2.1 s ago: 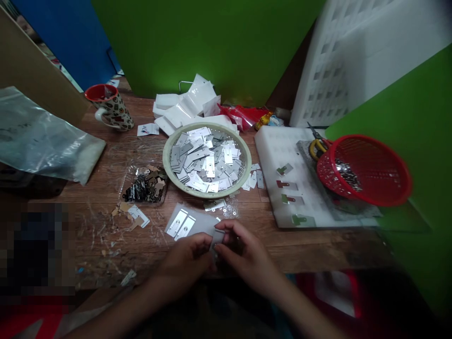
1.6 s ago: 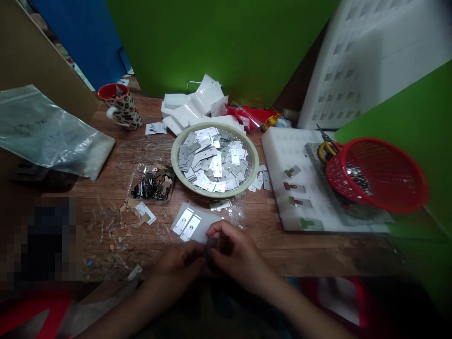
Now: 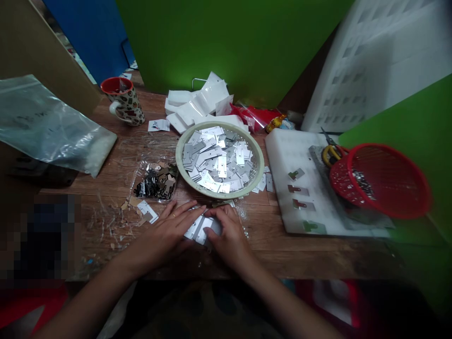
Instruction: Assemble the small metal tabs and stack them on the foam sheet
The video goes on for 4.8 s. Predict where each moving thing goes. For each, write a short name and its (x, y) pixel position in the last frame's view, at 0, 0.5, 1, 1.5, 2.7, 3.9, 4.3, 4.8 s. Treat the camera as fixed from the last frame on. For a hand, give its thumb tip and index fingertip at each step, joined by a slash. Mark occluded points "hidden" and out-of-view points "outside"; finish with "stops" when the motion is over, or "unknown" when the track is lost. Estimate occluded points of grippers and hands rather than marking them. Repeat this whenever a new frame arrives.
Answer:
small metal tab: hidden hidden hidden hidden (225, 231) (234, 227) (235, 231) (242, 253)
left hand: (190, 237)/(206, 211) (188, 246)/(203, 229) (206, 253)/(218, 234) (209, 250)/(221, 237) (234, 238)/(231, 235) (229, 235)/(229, 239) (233, 239)/(231, 244) (232, 263)/(238, 267)
right hand: (209, 226)/(205, 216) (219, 231)/(209, 227) (226, 170)/(230, 169) (228, 164)/(228, 168) (240, 236)/(238, 245) (252, 232)/(248, 233) (254, 239)/(247, 233) (240, 254)/(239, 247)

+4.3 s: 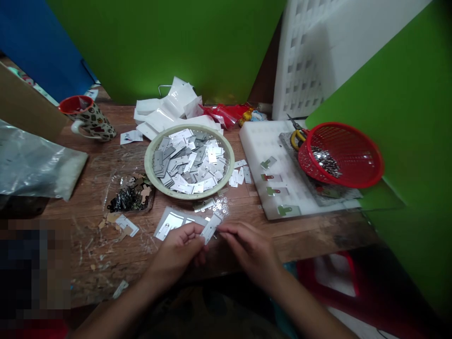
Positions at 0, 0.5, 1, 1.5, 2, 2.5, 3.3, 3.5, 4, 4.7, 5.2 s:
small metal tab: (210, 229) (217, 248) (200, 247) (193, 236) (190, 233) stops
small metal tab: hidden hidden hidden hidden hidden hidden (191, 220) (190, 229) (192, 232) (201, 239) (194, 255)
left hand: (208, 237)/(208, 242) (209, 261)/(215, 264) (187, 262)/(196, 257) (169, 249)/(176, 240) (163, 240)/(169, 229) (167, 234)/(174, 225) (193, 216)/(196, 216) (201, 229)/(201, 225) (193, 236)/(203, 228) (204, 250)/(208, 256) (190, 265)/(193, 274)
right hand: (227, 233)/(218, 229) (215, 250)/(213, 243) (202, 246)/(198, 244) (197, 230)/(189, 223) (200, 224)/(193, 219) (183, 162)/(182, 160) (218, 224)/(217, 218) (238, 225)/(233, 228) (236, 225)/(234, 227) (201, 240)/(202, 225) (197, 260)/(197, 260)

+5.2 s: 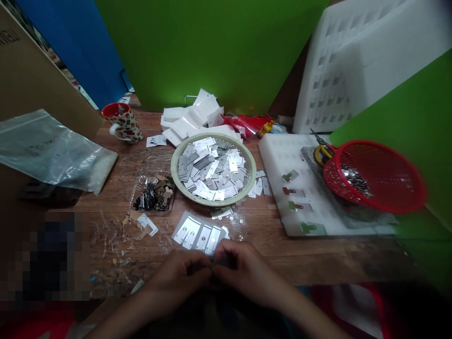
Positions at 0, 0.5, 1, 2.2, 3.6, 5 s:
small metal tab: (214, 263) (234, 242) (227, 242) (240, 246) (230, 247) (219, 240)
left hand: (210, 273)/(213, 283) (204, 261)/(226, 251) (196, 252)/(216, 242) (206, 257)/(219, 240) (201, 258)/(213, 234) (200, 246)/(220, 217)
right hand: (217, 269)/(217, 269) (240, 242)/(244, 245) (227, 247)/(221, 241) (241, 247)/(238, 236) (233, 249)/(234, 254) (224, 241)/(220, 228)

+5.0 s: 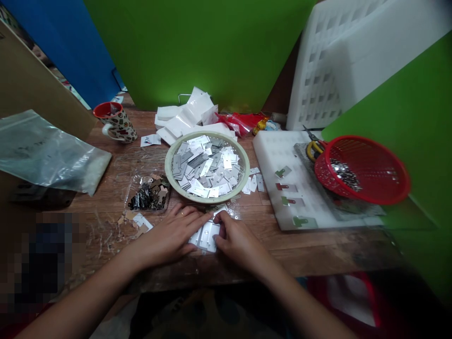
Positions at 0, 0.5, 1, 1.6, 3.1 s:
small white foam sheet: (200, 232) (200, 232) (200, 232) (192, 230) (277, 262)
small metal tab: hidden hidden hidden (193, 231) (275, 261)
small metal tab: (206, 234) (206, 234) (206, 234) (202, 236) (300, 270)
small metal tab: (214, 236) (213, 238) (212, 237) (212, 238) (299, 271)
left hand: (196, 242)/(214, 214) (202, 244)/(220, 214) (199, 244)/(217, 213) (171, 237)/(171, 215) (244, 250)/(243, 241)
right hand: (219, 237)/(215, 225) (218, 236)/(215, 224) (217, 236)/(215, 223) (218, 240)/(215, 240) (299, 277)/(289, 261)

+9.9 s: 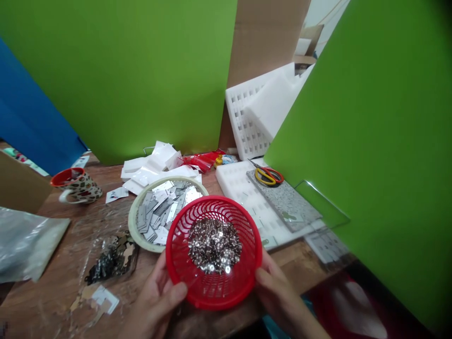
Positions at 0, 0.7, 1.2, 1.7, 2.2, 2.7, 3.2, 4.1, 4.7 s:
red plastic basket of small metal parts: (214, 251) (261, 210) (268, 192) (257, 198) (243, 216) (252, 220) (260, 223) (266, 194) (246, 179)
left hand: (186, 278)/(177, 236) (181, 285)/(189, 253) (164, 288)/(177, 269) unknown
right hand: (256, 269)/(240, 234) (287, 232)/(281, 216) (287, 207)/(288, 205) (283, 218)/(281, 208) (266, 237)/(266, 220) unknown

